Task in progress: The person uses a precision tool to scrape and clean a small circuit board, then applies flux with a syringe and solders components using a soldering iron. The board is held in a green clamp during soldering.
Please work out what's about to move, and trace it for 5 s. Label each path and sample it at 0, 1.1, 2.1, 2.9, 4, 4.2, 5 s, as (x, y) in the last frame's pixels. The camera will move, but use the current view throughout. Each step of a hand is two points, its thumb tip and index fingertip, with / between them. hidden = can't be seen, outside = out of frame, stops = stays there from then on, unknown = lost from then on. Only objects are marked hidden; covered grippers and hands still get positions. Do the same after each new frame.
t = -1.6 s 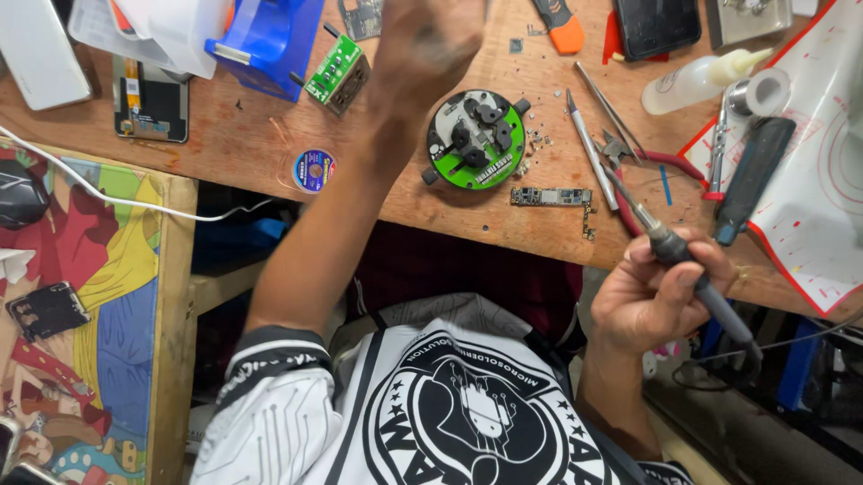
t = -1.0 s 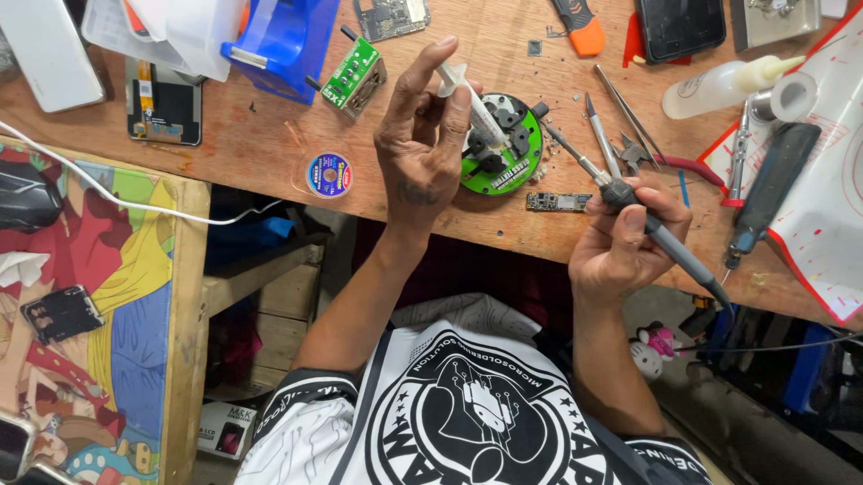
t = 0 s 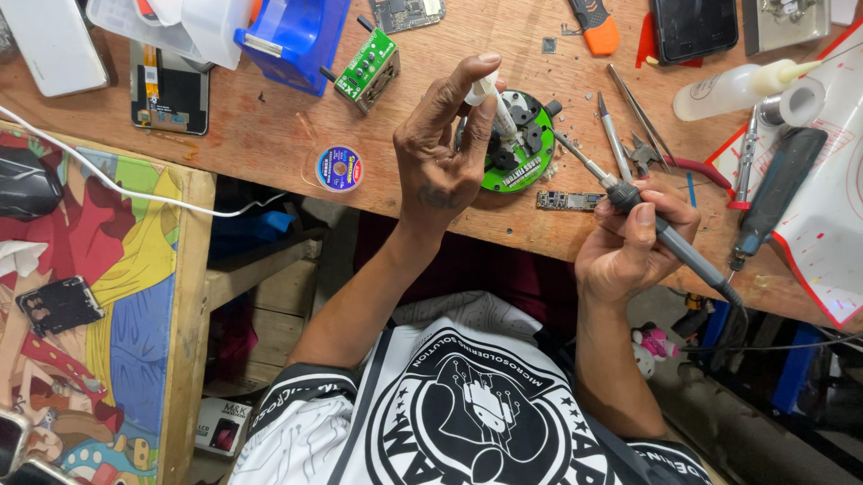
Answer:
grey soldering iron: (645, 216) (644, 214) (606, 221) (634, 206) (604, 221) (601, 216) (595, 220)
white flux syringe: (498, 110) (504, 113) (501, 104) (483, 41) (476, 76) stops
left hand: (494, 103)/(491, 62) (503, 105)/(500, 64) (502, 93)/(491, 49) (490, 40)/(460, 20) (534, 187)/(474, 96) stops
right hand: (647, 208)/(654, 201) (644, 207)/(652, 200) (585, 211)/(598, 206) (625, 196)/(643, 197) (582, 214)/(602, 207) (580, 209)/(599, 205) (572, 210)/(587, 213)

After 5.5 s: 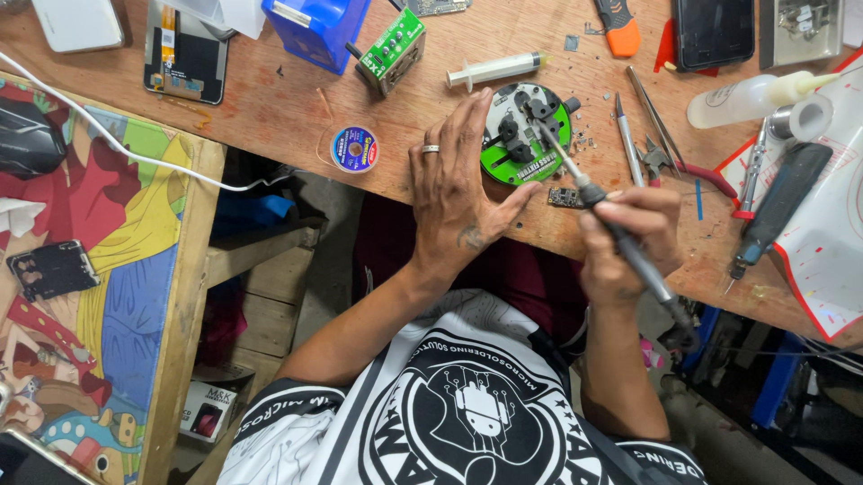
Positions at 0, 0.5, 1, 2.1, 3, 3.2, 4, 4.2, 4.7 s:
grey soldering iron: (610, 221) (666, 194) (644, 211) (629, 218) (617, 226) (616, 226) (613, 229) (610, 229) (605, 235)
left hand: (540, 191)/(483, 94) (540, 196)/(485, 100) (537, 197)/(490, 109) (537, 199)/(490, 111) (535, 201)/(487, 111) (536, 201)/(488, 111) (535, 202)/(488, 112) (536, 201)/(488, 111) (541, 201)/(488, 102)
right hand: (590, 213)/(609, 210) (683, 190)/(670, 181) (634, 195)/(649, 198) (618, 201)/(633, 199) (606, 208)/(622, 207) (606, 209)/(622, 209) (600, 210)/(617, 210) (599, 212)/(616, 214) (592, 224)/(608, 218)

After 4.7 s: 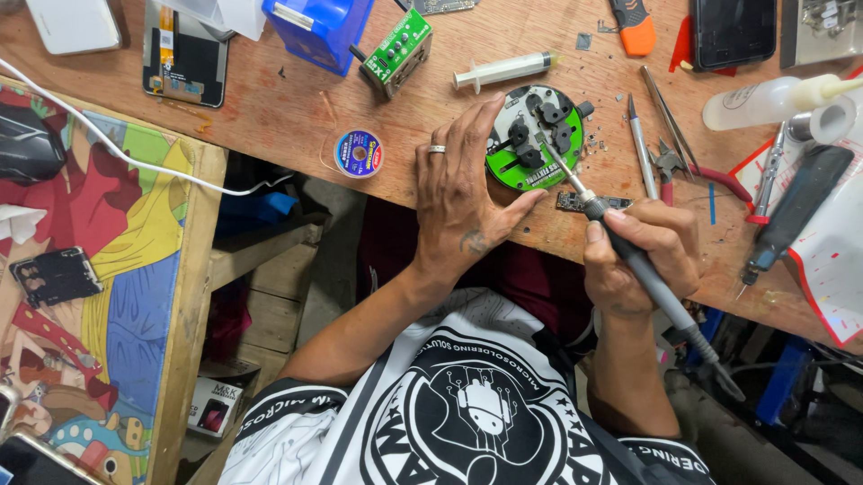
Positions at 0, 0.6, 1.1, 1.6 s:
right hand: (600, 222)/(618, 217) (595, 223)/(605, 219) (597, 219)/(602, 217) (594, 222)/(598, 222)

